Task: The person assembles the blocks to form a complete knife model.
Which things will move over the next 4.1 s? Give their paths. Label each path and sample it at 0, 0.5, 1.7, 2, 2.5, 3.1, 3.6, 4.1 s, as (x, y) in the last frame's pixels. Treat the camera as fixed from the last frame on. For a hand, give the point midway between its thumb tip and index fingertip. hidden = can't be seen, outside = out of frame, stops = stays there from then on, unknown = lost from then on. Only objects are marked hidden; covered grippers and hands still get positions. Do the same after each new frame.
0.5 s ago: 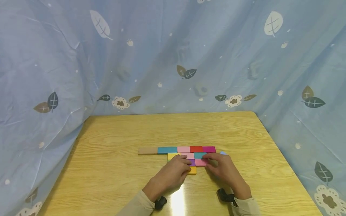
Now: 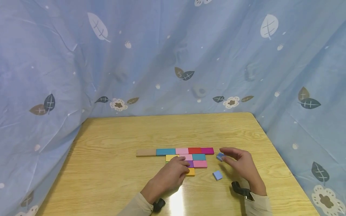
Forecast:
small light blue square block: (221, 157) (221, 157) (212, 156) (209, 157) stops
right hand: (222, 155) (222, 155) (216, 156) (213, 156) (211, 157) (210, 157) (217, 173) (220, 177)

